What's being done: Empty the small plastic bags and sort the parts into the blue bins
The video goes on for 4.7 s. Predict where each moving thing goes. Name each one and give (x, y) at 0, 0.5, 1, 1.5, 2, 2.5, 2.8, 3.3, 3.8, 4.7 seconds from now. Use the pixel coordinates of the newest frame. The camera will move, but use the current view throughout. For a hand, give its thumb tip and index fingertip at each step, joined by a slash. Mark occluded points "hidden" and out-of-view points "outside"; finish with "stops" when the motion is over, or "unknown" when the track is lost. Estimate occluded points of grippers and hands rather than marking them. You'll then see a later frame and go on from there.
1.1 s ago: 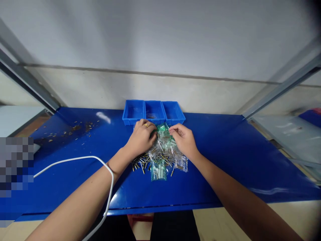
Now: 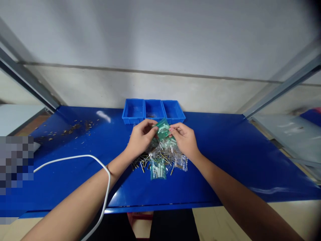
small green bag of parts: (162, 129) (162, 130) (163, 130) (163, 130) (165, 125) (174, 112) (170, 115) stops
left hand: (159, 128)/(157, 127) (159, 127)/(157, 129) (160, 128)/(158, 133) (161, 127)/(159, 133) (159, 132)/(161, 132) (153, 130)/(158, 131) (162, 142)/(167, 133) (160, 133)/(162, 134) (159, 130)/(160, 132) (162, 136)/(161, 139)
right hand: (168, 128)/(168, 130) (168, 129)/(169, 130) (168, 131)/(167, 129) (169, 127)/(169, 129) (170, 128)/(169, 130) (179, 120)/(179, 109) (175, 123)/(174, 121) (168, 132)/(165, 130) (167, 131)/(168, 137) (165, 133)/(164, 132)

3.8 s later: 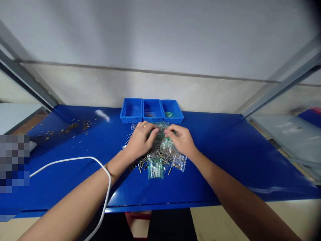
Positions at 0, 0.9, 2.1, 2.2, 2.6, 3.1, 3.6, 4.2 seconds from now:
small clear bag of parts: (161, 131) (162, 133) (162, 129) (162, 128) (161, 126) (151, 115) stops
left hand: (157, 129)/(159, 132) (160, 136)/(160, 138) (159, 132)/(159, 132) (159, 132)/(160, 130) (157, 128)/(159, 127) (151, 126)/(157, 122) (158, 139)/(160, 135) (155, 130)/(155, 131)
right hand: (165, 131)/(166, 137) (163, 132)/(163, 131) (164, 133)/(165, 132) stops

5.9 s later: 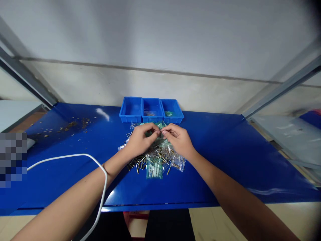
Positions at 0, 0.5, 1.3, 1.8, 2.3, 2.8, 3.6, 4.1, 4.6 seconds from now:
small clear bag of parts: (161, 134) (159, 133) (161, 127) (152, 115) (150, 114) hidden hidden hidden hidden
left hand: (160, 131)/(159, 135) (157, 128)/(157, 132) (159, 130)/(159, 129) (153, 124)/(153, 108) (156, 140)/(162, 129) (157, 140)/(162, 134) (163, 132)/(157, 129) (161, 132)/(160, 128) (161, 131)/(159, 134)

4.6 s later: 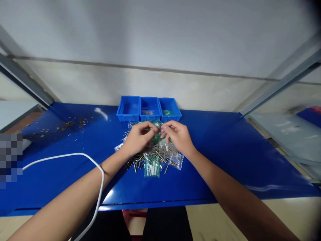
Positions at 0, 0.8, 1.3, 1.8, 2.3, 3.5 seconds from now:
small clear bag of parts: (160, 130) (160, 126) (148, 110) (148, 113) hidden hidden
left hand: (159, 130)/(157, 133) (156, 129)/(158, 129) (152, 127)/(154, 113) (146, 134)/(153, 130) (152, 125)/(154, 128) (154, 129)/(160, 129)

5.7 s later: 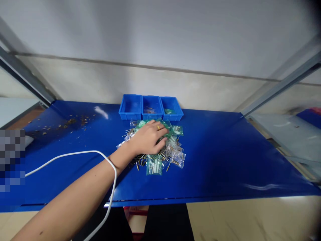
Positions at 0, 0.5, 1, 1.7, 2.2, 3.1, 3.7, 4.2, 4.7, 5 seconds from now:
white cable: (109, 160) (109, 160) (130, 143) outside stops
small clear bag of parts: hidden hidden (153, 124) (154, 127) (155, 127) (148, 134) (151, 133) (150, 111) (141, 113) hidden
left hand: (166, 139)/(168, 137) (167, 143)/(166, 141) (154, 126)/(156, 129) (155, 125)/(153, 132) (156, 124)/(155, 130) (154, 126)/(157, 126) (153, 125)/(154, 124) unknown

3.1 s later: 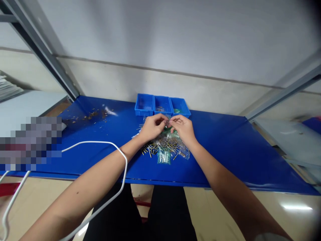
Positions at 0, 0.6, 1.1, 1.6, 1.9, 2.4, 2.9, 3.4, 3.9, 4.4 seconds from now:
small clear bag of parts: (168, 123) (171, 122) (168, 107) (162, 108) hidden hidden hidden hidden hidden hidden
right hand: (168, 120)/(171, 121) (170, 119)/(172, 120) (167, 109)/(167, 107) (175, 117)/(172, 117) (171, 119)/(168, 120) (174, 123)/(172, 125) (172, 125)/(170, 128) (168, 125)/(167, 125) (170, 123)/(172, 130) (169, 122)/(170, 126)

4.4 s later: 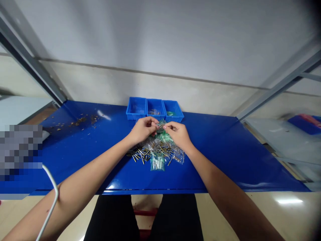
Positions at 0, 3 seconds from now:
small clear bag of parts: (161, 125) (155, 112)
left hand: (160, 128)/(157, 125) (147, 122)/(150, 124)

